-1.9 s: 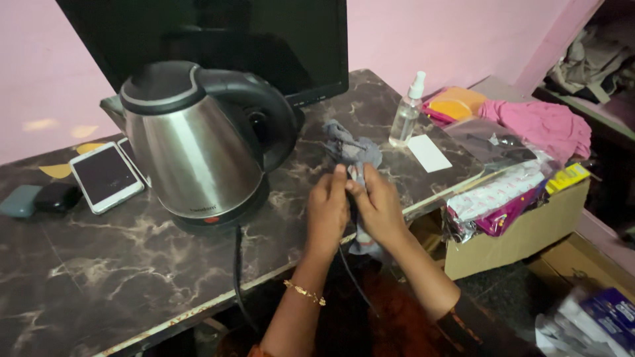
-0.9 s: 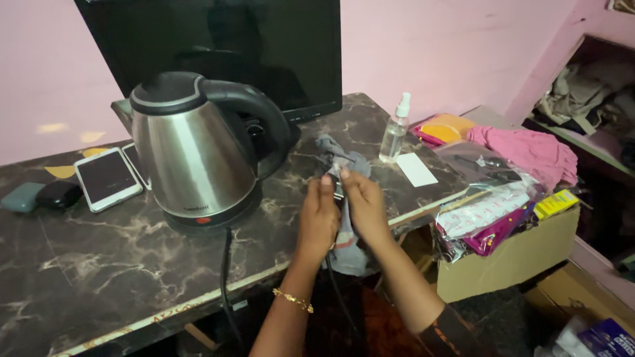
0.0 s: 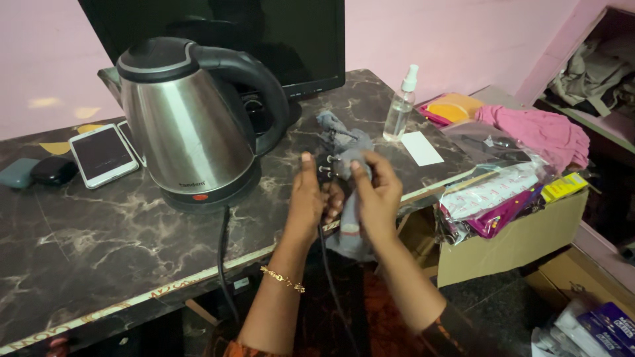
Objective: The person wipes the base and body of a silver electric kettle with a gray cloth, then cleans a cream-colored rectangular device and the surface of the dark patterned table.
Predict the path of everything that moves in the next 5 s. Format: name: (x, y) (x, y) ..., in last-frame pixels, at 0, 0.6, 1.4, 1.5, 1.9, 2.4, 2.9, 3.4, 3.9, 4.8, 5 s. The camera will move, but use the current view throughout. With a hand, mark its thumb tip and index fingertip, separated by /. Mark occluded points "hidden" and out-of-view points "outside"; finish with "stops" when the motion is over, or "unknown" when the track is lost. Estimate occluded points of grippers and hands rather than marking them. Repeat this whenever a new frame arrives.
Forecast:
silver electric kettle: (192, 119) (192, 119) (192, 119) (192, 119) (192, 119) (192, 119) (192, 119) (192, 119) (187, 111) (99, 104) (32, 144)
black power plug with cord: (326, 169) (342, 168) (324, 164) (324, 168) (307, 165) (311, 169) (243, 205) outside (83, 144) hidden hidden
light gray cloth with orange mark: (354, 213) (361, 214) (333, 178) (333, 179) (323, 220) (318, 189) (260, 217) (298, 280) (237, 32) (51, 24) (19, 81)
left hand: (303, 155)/(333, 185) (341, 169)/(337, 159) (314, 163)/(328, 159) (312, 163)/(327, 157) (306, 165)/(315, 153) (317, 165)/(319, 163) (253, 204)/(247, 195) outside (105, 148)/(84, 150) (123, 164)/(7, 117) (91, 176)/outside
right hand: (353, 166)/(352, 157) (355, 174)/(353, 172) (340, 201)/(337, 174) (344, 195)/(342, 172) (335, 182)/(331, 200) (338, 198)/(337, 168) (287, 221)/(286, 220) (314, 274)/(324, 277) (277, 82)/(286, 66) (188, 91)/(218, 51) (126, 127)/(152, 81)

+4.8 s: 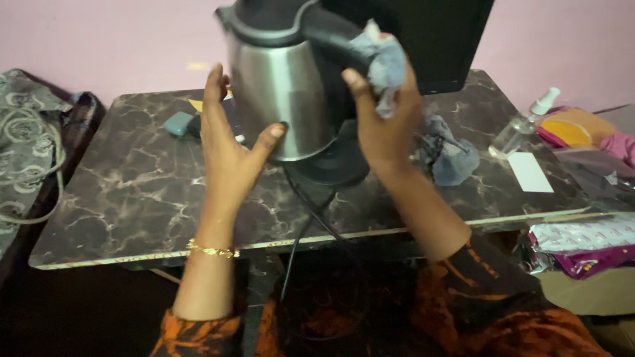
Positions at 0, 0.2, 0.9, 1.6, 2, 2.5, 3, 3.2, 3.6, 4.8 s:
silver electric kettle: (286, 79) (236, 105) (193, 140) (164, 129) stops
round black kettle base: (332, 162) (332, 162) (332, 162) (335, 177) (344, 179) (337, 169) (341, 171) (339, 168) (343, 170) (343, 172)
light gray cloth with orange mark: (382, 64) (320, 84) (287, 124) (364, 199) (381, 194) (359, 169) (395, 135) (368, 106) stops
dark gray cloth: (447, 154) (447, 154) (447, 154) (447, 154) (447, 154) (447, 154) (439, 145) (434, 140) (383, 128) (331, 164)
left hand: (281, 128)/(210, 74) (260, 134)/(135, 52) (209, 150)/(104, 88) (347, 210)/(296, 158) (346, 222)/(289, 143) (331, 214)/(294, 152) (345, 220)/(299, 155) (341, 216)/(290, 144) stops
right hand: (349, 75)/(384, 39) (293, 99)/(321, 61) (278, 114)/(277, 115) (352, 190)/(364, 155) (335, 153)/(335, 138) (329, 215)/(308, 195) (412, 149)/(402, 127) (435, 156)/(444, 109) (380, 134)/(382, 101) (320, 155)/(311, 149)

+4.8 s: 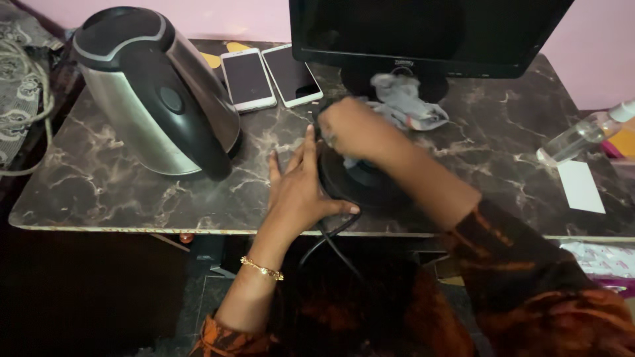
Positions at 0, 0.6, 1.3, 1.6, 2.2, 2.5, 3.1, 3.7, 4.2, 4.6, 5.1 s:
round black kettle base: (364, 167) (389, 149) (393, 161) (391, 165) (407, 132) (391, 176) (391, 160) (403, 132) (390, 131) (376, 135) (357, 134)
dark gray cloth: (349, 154) (355, 150) (402, 157) (423, 178) (492, 146) (426, 170) (442, 157) (464, 116) (466, 94) (439, 114) (420, 146)
left hand: (356, 217)/(303, 126) (350, 203)/(306, 130) (353, 190)/(324, 145) (379, 202)/(334, 151) (393, 171)/(385, 139) (398, 182)/(404, 155) (399, 176)/(397, 141) (399, 165)/(391, 141) (387, 158)/(380, 143) (363, 155)/(352, 133) (330, 139)/(334, 132)
right hand: (338, 141)/(329, 133) (344, 130)/(336, 123) (409, 130)/(403, 121) (429, 153)/(437, 137) (509, 133)/(517, 110) (391, 134)/(412, 138) (420, 98)/(431, 113) (442, 30)/(450, 72) (446, 22)/(447, 65) (426, 72)/(421, 65) (409, 148)/(412, 128)

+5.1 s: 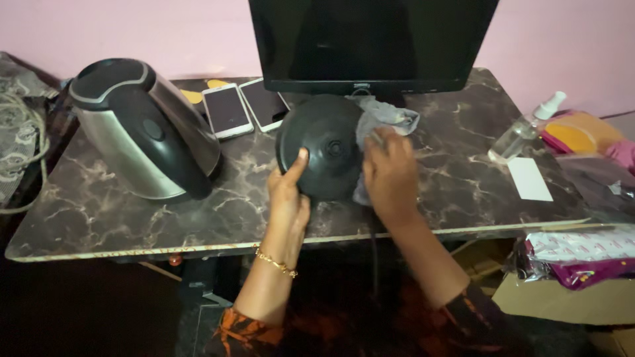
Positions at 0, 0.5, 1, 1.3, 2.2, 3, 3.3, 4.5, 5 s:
round black kettle base: (325, 148) (331, 145) (324, 153) (325, 151) (324, 149) (328, 161) (328, 161) (318, 142) (314, 139)
dark gray cloth: (370, 149) (319, 158) (356, 154) (311, 173) (299, 146) (325, 161) (348, 189) (368, 174) (341, 181)
left hand: (300, 153)/(304, 148) (269, 152)/(301, 155) (269, 157)/(295, 147) (274, 160)/(299, 157) (278, 158)/(300, 156) (282, 158)/(302, 158) (277, 158)/(299, 156) (262, 152)/(275, 142) (266, 155)/(274, 143)
right hand: (366, 153)/(366, 136) (302, 195)/(300, 182) (358, 155)/(354, 138) (301, 197)/(298, 177) (294, 166)/(298, 149) (322, 184)/(325, 171) (329, 175)/(349, 156) (353, 190)/(365, 169) (354, 198)/(341, 175)

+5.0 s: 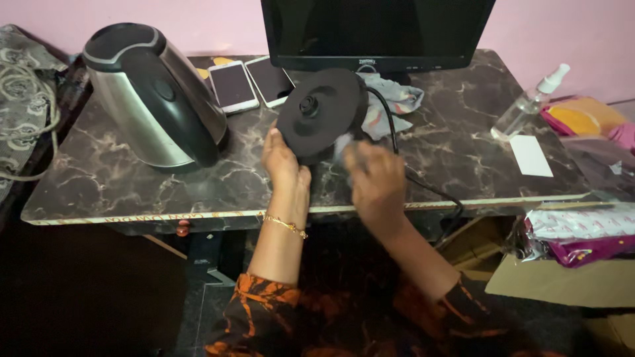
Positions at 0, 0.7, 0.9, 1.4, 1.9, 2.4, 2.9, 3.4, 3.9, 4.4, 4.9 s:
round black kettle base: (320, 115) (324, 115) (324, 117) (333, 114) (330, 119) (348, 137) (344, 138) (346, 166) (358, 166) (348, 142) (346, 125)
dark gray cloth: (346, 151) (326, 161) (334, 160) (412, 149) (372, 185) (395, 93) (379, 136) (385, 89) (421, 124) (408, 156) (393, 162)
left hand: (273, 129)/(281, 117) (291, 129)/(288, 121) (291, 132)/(280, 123) (290, 122)/(292, 98) (297, 118)/(299, 104) (315, 123)/(321, 108) (313, 125)/(327, 106) (322, 128)/(337, 112) (331, 133)/(341, 117) (311, 128)/(318, 115) (305, 120)/(307, 110)
right hand: (359, 169)/(347, 144) (321, 179)/(316, 157) (342, 171)/(330, 153) (417, 132)/(423, 111) (375, 164)/(384, 143) (420, 108)/(397, 82) (398, 140)/(389, 134) (388, 118)/(379, 91) (422, 119)/(425, 117) (412, 161)/(415, 141) (399, 179)/(391, 155)

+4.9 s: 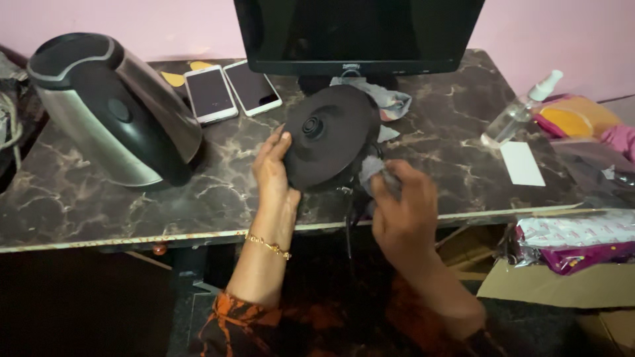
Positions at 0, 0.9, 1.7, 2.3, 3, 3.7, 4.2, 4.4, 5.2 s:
round black kettle base: (330, 137) (279, 139) (295, 156) (295, 156) (318, 163) (320, 160) (315, 158) (319, 158) (338, 169)
black power plug with cord: hidden (326, 205) (326, 205) (320, 208) (268, 181) (275, 176) (270, 162) stops
light gray cloth with orange mark: (383, 103) (383, 103) (383, 103) (383, 103) (383, 103) (383, 103) (383, 103) (343, 96) (337, 117)
dark gray cloth: (377, 180) (387, 178) (357, 180) (339, 190) (355, 151) (350, 144) (445, 138) stops
left hand: (287, 134)/(289, 123) (243, 136)/(234, 126) (370, 245)/(345, 203) (378, 252)/(357, 217) (322, 206)/(301, 172) (317, 210)/(300, 173) (319, 205)/(290, 170) (318, 205)/(271, 141) (338, 215)/(288, 152)
right hand: (384, 197)/(375, 174) (378, 175)/(393, 153) (359, 179)/(357, 165) (342, 183)/(313, 177) (346, 136)/(330, 131) (358, 159)/(339, 141) (385, 121)/(378, 105) (351, 122)/(338, 114) (338, 141)/(342, 129)

